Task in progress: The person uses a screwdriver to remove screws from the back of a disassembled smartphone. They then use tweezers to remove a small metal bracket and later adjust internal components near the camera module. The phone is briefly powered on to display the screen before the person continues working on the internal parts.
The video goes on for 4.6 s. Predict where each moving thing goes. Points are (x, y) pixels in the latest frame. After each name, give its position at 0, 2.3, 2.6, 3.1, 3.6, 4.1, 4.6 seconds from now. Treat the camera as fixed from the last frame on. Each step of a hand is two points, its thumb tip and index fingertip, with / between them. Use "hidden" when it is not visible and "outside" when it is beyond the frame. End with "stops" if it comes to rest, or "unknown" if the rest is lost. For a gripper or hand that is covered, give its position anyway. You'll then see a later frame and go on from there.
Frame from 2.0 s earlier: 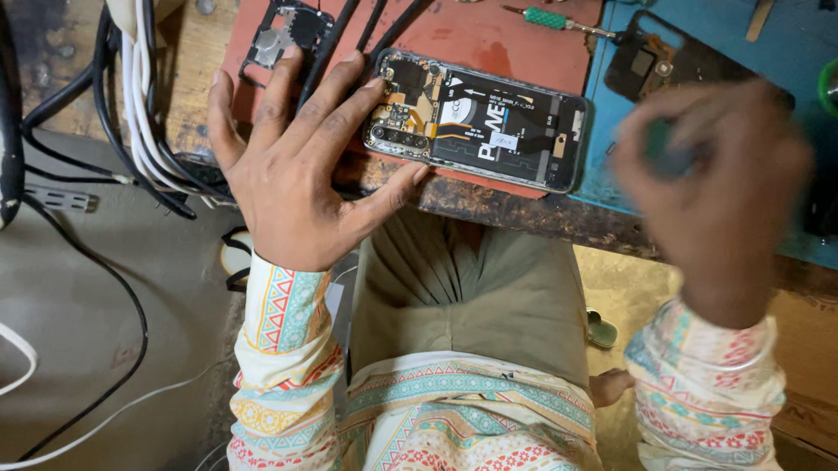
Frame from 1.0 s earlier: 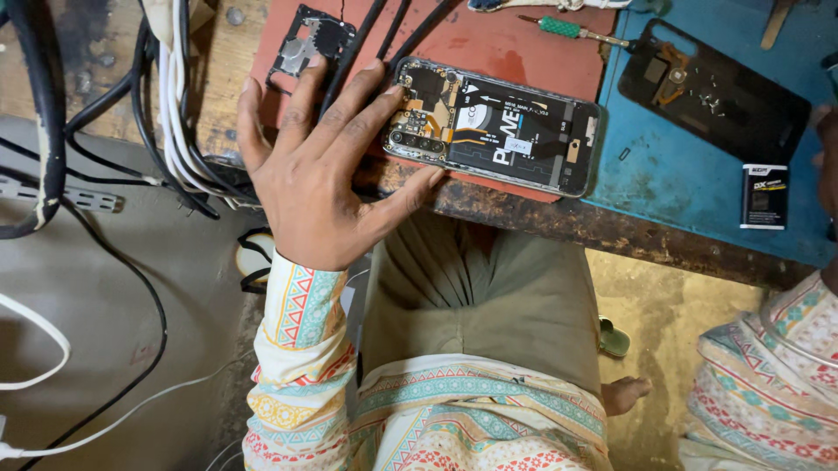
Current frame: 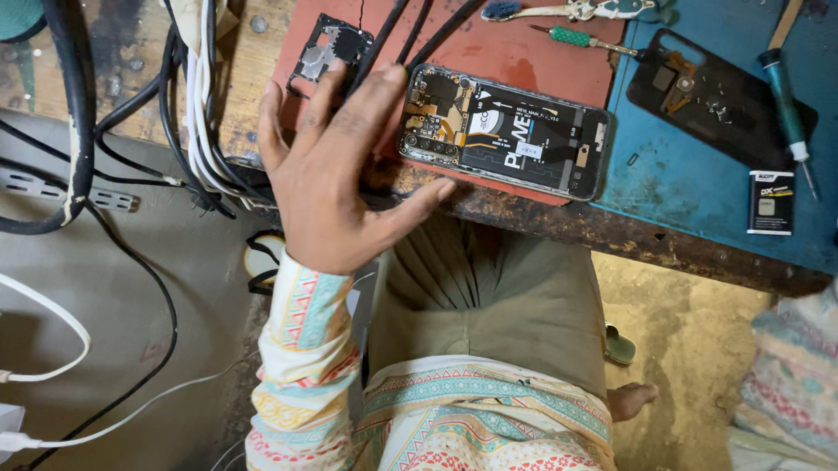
opened smartphone: (505, 132) (505, 132) (522, 144) (525, 167) (472, 236) stops
curved metal tweezers: hidden hidden hidden hidden (654, 246) (604, 267) (613, 290)
small black bracket with gold patch: (588, 156) (588, 156) (588, 156) (573, 128) (489, 188) (492, 193) (494, 195)
left hand: (450, 179)/(394, 80) (475, 152)/(472, 33) (513, 201)/(548, 78) (534, 230)/(477, 102) (512, 262)/(421, 165) (504, 266)/(428, 173) (508, 278)/(427, 167)
right hand: (730, 133)/(735, 117) (750, 27)/(765, 29) (758, 31)/(770, 38) (795, 190)/(750, 189) (631, 232)/(656, 219) (564, 244)/(585, 222) (573, 265)/(592, 242)

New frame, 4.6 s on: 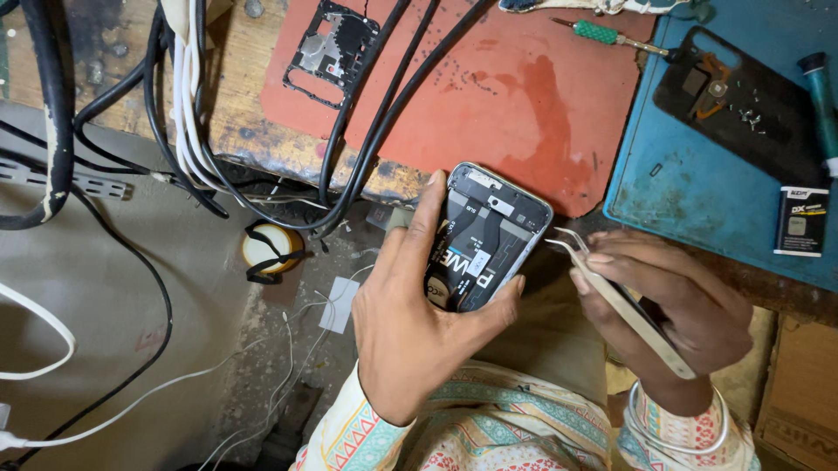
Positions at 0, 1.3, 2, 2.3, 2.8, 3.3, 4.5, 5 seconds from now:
curved metal tweezers: (623, 304) (590, 301) (628, 291) (630, 302) (571, 269) (570, 274) (594, 264) (635, 212)
small black bracket with gold patch: (503, 201) (504, 201) (505, 203) (506, 202) (505, 204) (505, 206) (508, 208) (515, 216)
right hand: (582, 275)/(603, 252) (564, 268)/(574, 246) (581, 259)/(595, 243) (616, 281)/(597, 257) (538, 240)/(541, 215) (537, 239)/(534, 210) (532, 232)/(533, 216) (563, 207)/(558, 187)

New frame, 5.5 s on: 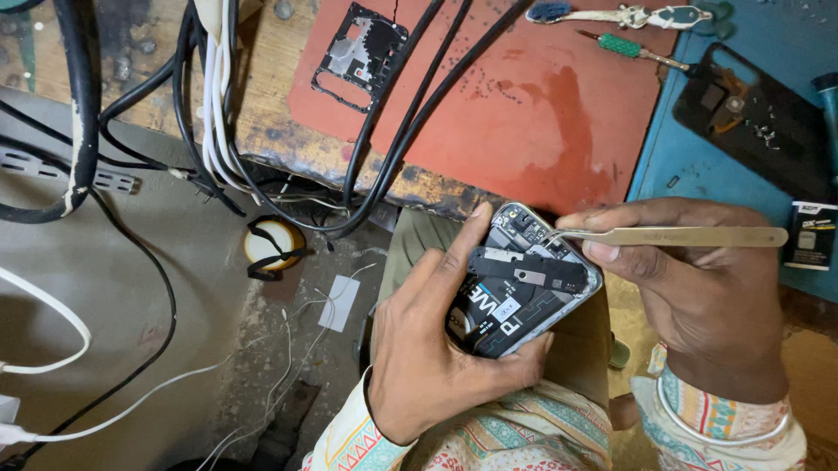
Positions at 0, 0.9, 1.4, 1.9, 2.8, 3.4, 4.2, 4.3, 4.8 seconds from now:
opened smartphone: (504, 298) (513, 319) (515, 332) (518, 336) (513, 318) (495, 339) (475, 225) (488, 238) (518, 275)
curved metal tweezers: (668, 237) (743, 290) (690, 299) (681, 310) (734, 302) (644, 282) (712, 323) (785, 320) (745, 268)
small black bracket with gold patch: (528, 271) (542, 301) (541, 314) (543, 320) (594, 220) (633, 143) stops
left hand: (537, 336)/(479, 197) (536, 349)/(486, 227) (531, 350)/(492, 244) (536, 352)/(501, 250) (527, 351)/(468, 230) (507, 388)/(508, 242) (394, 239)/(506, 191) (411, 239)/(528, 211) (449, 282)/(539, 259)
right hand: (601, 244)/(596, 226) (686, 279)/(688, 263) (618, 278)/(666, 263) (596, 278)/(650, 267) (610, 274)/(662, 263) (606, 286)/(616, 265) (654, 281)/(715, 270) (700, 316)/(756, 280) (664, 270)/(725, 243)

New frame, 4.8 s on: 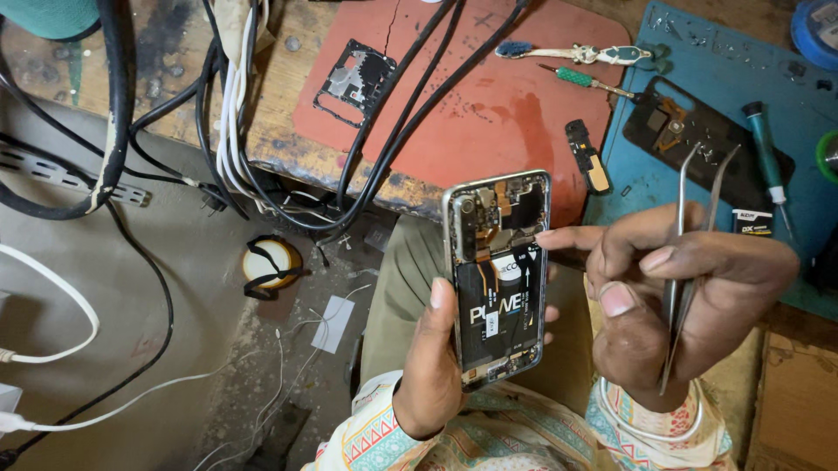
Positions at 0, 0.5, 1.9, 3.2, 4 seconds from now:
opened smartphone: (498, 280) (488, 276) (564, 249) (517, 249) (511, 296)
curved metal tweezers: (685, 262) (644, 311) (700, 324) (696, 331) (669, 378)
left hand: (433, 284)/(518, 267) (441, 283)/(488, 225) (602, 317)/(520, 196) (510, 261)/(502, 202) (492, 289)/(495, 244)
right hand: (620, 267)/(666, 240) (569, 297)/(634, 280) (631, 311)/(700, 304) (603, 291)/(684, 298) (575, 349)/(654, 341)

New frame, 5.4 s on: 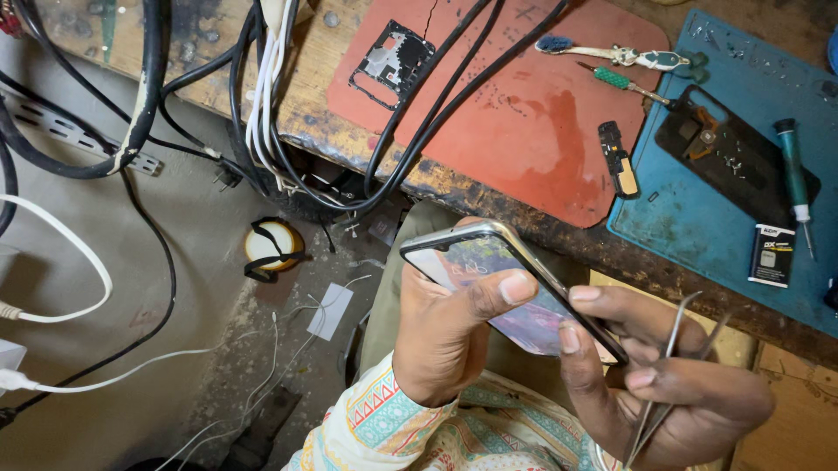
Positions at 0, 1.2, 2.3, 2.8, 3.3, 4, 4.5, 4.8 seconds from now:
opened smartphone: (513, 290) (496, 348) (514, 284) (519, 296) (529, 315) (484, 345) (493, 362) (494, 367)
curved metal tweezers: (665, 382) (696, 375) (616, 318) (632, 313) (622, 307) (699, 350) (696, 361) (694, 360)
left hand: (518, 287)/(507, 252) (448, 286)/(527, 227) (418, 224)/(472, 189) (431, 228)/(486, 200) (457, 229)/(503, 209) (441, 256)/(541, 232) (461, 288)/(568, 245) (459, 296)/(573, 254)
right hand: (572, 333)/(670, 355) (614, 382)/(688, 349) (543, 345)/(593, 290) (574, 294)/(612, 281) (565, 285)/(610, 276) (660, 349)/(685, 329) (649, 363)/(693, 323) (643, 354)/(685, 321)

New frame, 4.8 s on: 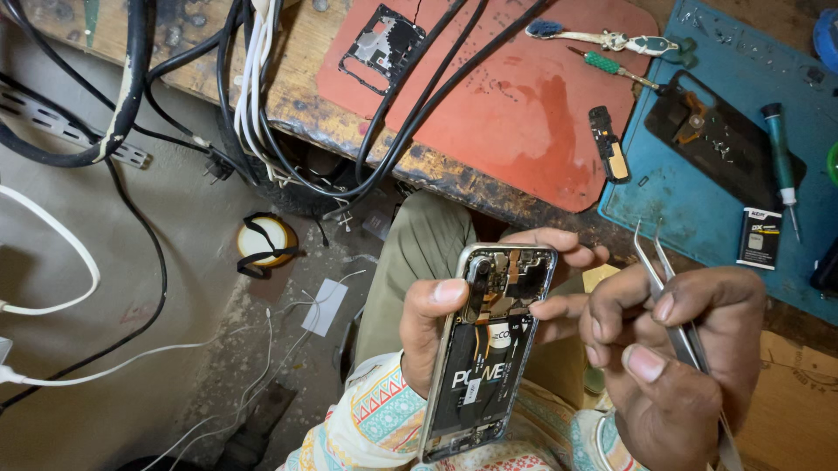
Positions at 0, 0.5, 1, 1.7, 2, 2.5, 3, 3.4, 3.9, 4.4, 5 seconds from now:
opened smartphone: (487, 351) (486, 356) (485, 355) (496, 356) (508, 344) (560, 169) (507, 195) (509, 176) (514, 171) stops
curved metal tweezers: (683, 340) (680, 339) (626, 370) (617, 359) (635, 333) (771, 264) (593, 269) (554, 276) (561, 277) (564, 280) (553, 271)
left hand: (452, 280)/(565, 238) (449, 280)/(571, 263) (450, 267)/(553, 233) (476, 262)/(558, 257) (497, 251)/(588, 252) (514, 168)/(478, 73) (516, 272)/(428, 212) (516, 248)/(458, 216) (529, 247)/(479, 218) (529, 243)/(487, 217) (530, 236)/(491, 211)
right hand: (634, 335)/(675, 302) (629, 341)/(664, 314) (571, 392)/(632, 376) (558, 371)/(621, 352) (589, 351)/(642, 326) (780, 299)/(791, 278) (583, 280)/(607, 258) (544, 283)/(555, 269) (548, 282)/(553, 261) (546, 292)/(552, 264) (538, 290)/(545, 270)

